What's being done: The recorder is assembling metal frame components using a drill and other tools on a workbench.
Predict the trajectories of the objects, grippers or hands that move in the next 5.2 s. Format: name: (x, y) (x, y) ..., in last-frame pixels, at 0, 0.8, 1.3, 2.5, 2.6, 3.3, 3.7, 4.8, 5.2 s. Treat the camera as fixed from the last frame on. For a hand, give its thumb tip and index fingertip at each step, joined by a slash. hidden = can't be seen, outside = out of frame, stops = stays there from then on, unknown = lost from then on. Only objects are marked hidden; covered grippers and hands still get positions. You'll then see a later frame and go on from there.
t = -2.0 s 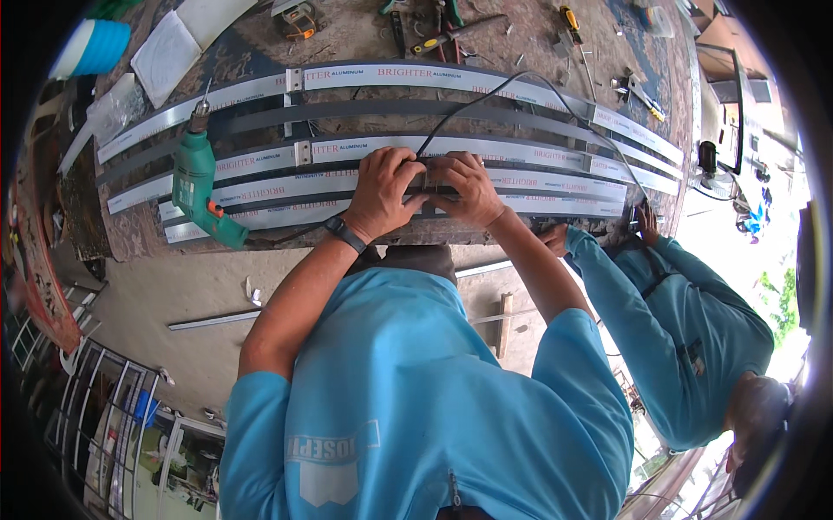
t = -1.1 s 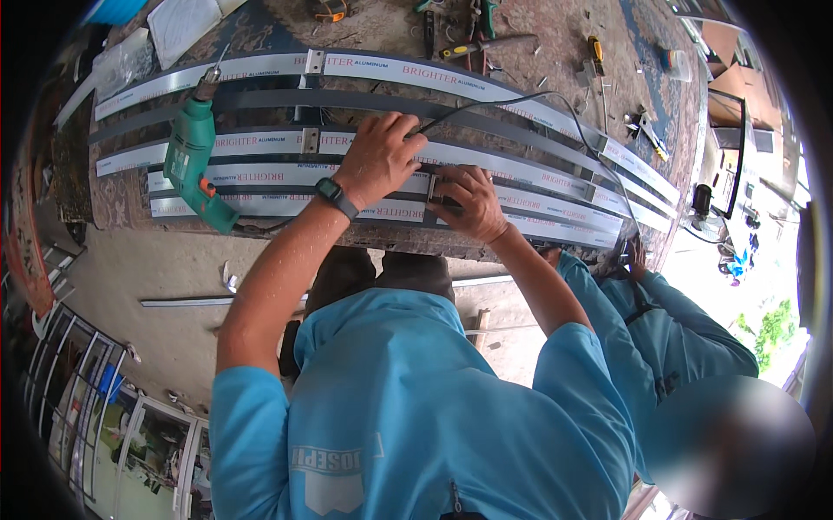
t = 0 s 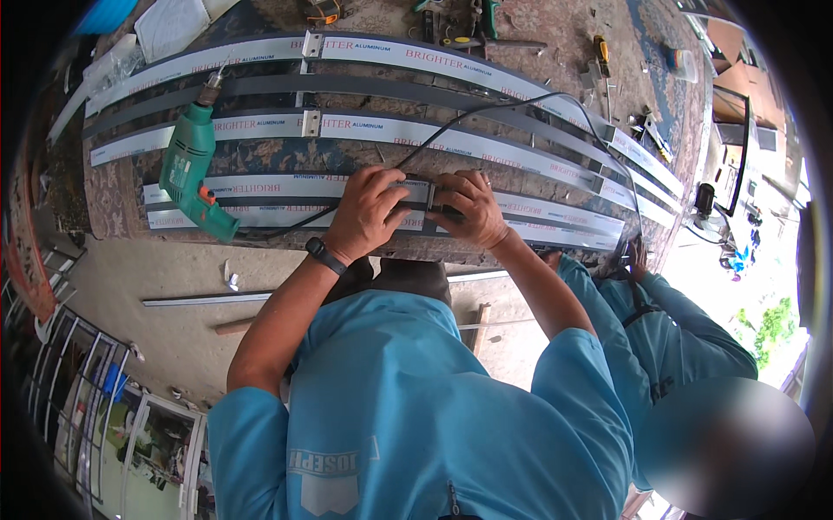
green electric drill: (189, 156) (189, 156) (189, 156) (188, 154) (188, 154) (186, 144) (58, 112) (410, 187) (425, 190)
left hand: (404, 213)/(405, 194) (402, 222)/(395, 211) (430, 203)/(420, 206) (174, 186)/(171, 188) (178, 183)/(176, 185) (182, 183)/(191, 178) (39, 256)/(70, 130) (408, 249)/(446, 165) (426, 248)/(466, 169)

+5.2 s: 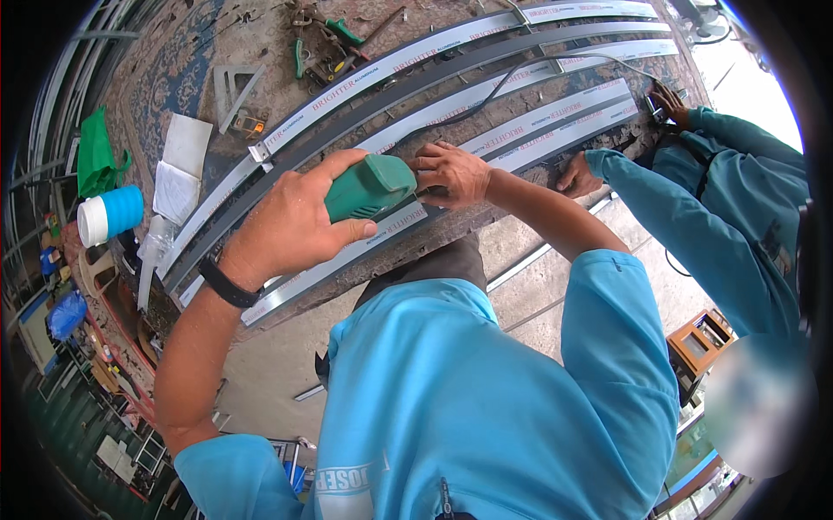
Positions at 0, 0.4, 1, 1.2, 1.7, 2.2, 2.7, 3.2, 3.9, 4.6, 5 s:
green electric drill: (364, 190) (400, 162) (426, 144) (434, 140) (420, 148) (415, 153) (408, 155) (416, 143) (373, 170) stops
left hand: (370, 230)/(364, 157) (407, 198)/(396, 140) (414, 188)/(398, 139) (419, 190)/(400, 141) (422, 196)/(392, 138) (420, 197)/(390, 145) (418, 194)/(382, 147) (430, 182)/(392, 137) (394, 192)/(354, 141) stops
right hand: (429, 200)/(423, 190) (431, 197)/(426, 186) (435, 195)/(424, 175) (440, 192)/(429, 174) (430, 192)/(420, 175) (431, 190)/(420, 173) (432, 191)/(421, 176) (439, 189)/(429, 179) (410, 192)/(408, 182) stops

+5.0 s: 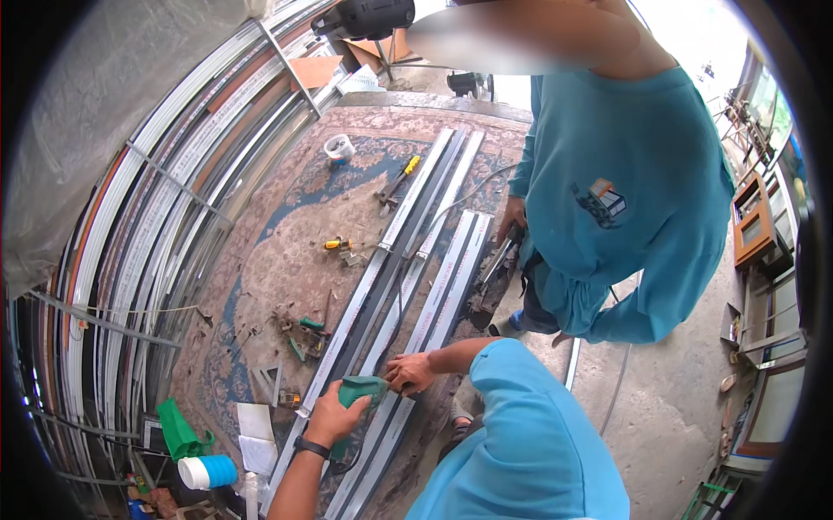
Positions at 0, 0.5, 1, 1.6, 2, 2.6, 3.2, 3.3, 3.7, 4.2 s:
green electric drill: (358, 393) (350, 399) (341, 399) (316, 475) (314, 476) (319, 476) (314, 479) (314, 479) (318, 473) (312, 475)
small metal guide bracket: hidden hidden (401, 388) (389, 390) (389, 390) (400, 386) (407, 376) (415, 367) (416, 363) (417, 358)
left hand: (369, 401)/(343, 385) (356, 401)/(342, 392) (347, 410)/(328, 390) (303, 498)/(325, 485) (309, 500)/(329, 488) (318, 500)/(335, 483) (319, 495)/(335, 490) (320, 495)/(336, 490) (322, 494)/(335, 486) (317, 489)/(336, 488)
right hand: (407, 397)/(404, 392) (410, 402)/(407, 397) (416, 393)/(408, 389) (416, 413)/(400, 407) (410, 416)/(402, 413) (414, 394)/(412, 369) (424, 382)/(422, 354) (432, 371)/(428, 351) (437, 373)/(432, 348) (435, 357)/(431, 337)

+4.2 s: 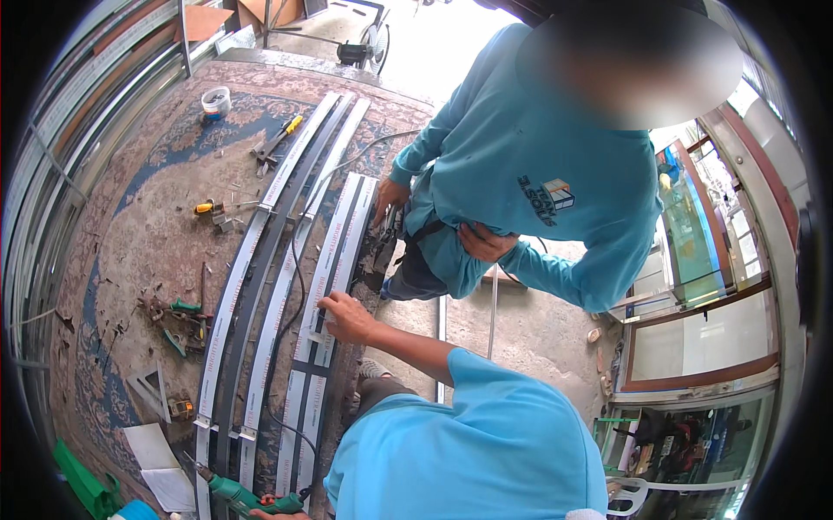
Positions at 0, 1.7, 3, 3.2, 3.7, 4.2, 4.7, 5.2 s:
small metal angle bracket: hidden hidden (290, 372) (288, 335) (318, 350) (302, 364) stops
right hand: (327, 327)/(320, 305) (396, 403)/(394, 404) (285, 380)/(282, 367) (287, 338)/(288, 328) (322, 357)/(312, 337) (314, 372)/(309, 366) stops

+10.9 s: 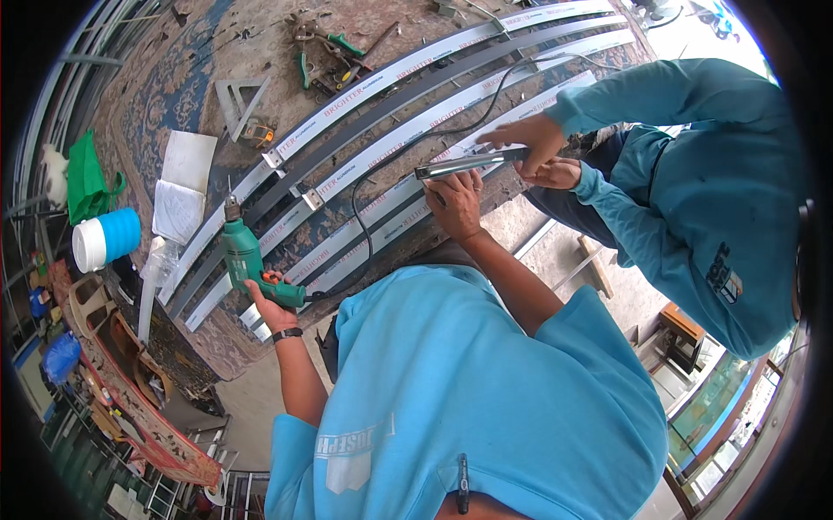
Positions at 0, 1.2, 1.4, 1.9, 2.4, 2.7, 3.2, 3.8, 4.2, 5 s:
green electric drill: (242, 255) (240, 256) (242, 255) (241, 255) (231, 258) (243, 239) (394, 189) (415, 185) (425, 175) (427, 189)
small metal guide bracket: (486, 162) (486, 162) (481, 166) (430, 177) (429, 175) (433, 175) stops
left hand: (247, 282)/(265, 273) (242, 286)/(265, 277) (243, 286)/(266, 276) (243, 286)/(263, 274) (232, 300)/(251, 278) (244, 299)/(245, 261) (400, 228)/(369, 170) (421, 220)/(400, 159) (431, 204)/(412, 153) (430, 228)/(406, 168)
right hand: (429, 193)/(428, 185) (487, 179)/(480, 142) (484, 175)/(469, 147) (440, 192)/(415, 169) (441, 190)/(420, 166) (444, 190)/(425, 164) (438, 196)/(420, 166) (436, 197)/(416, 168) stops

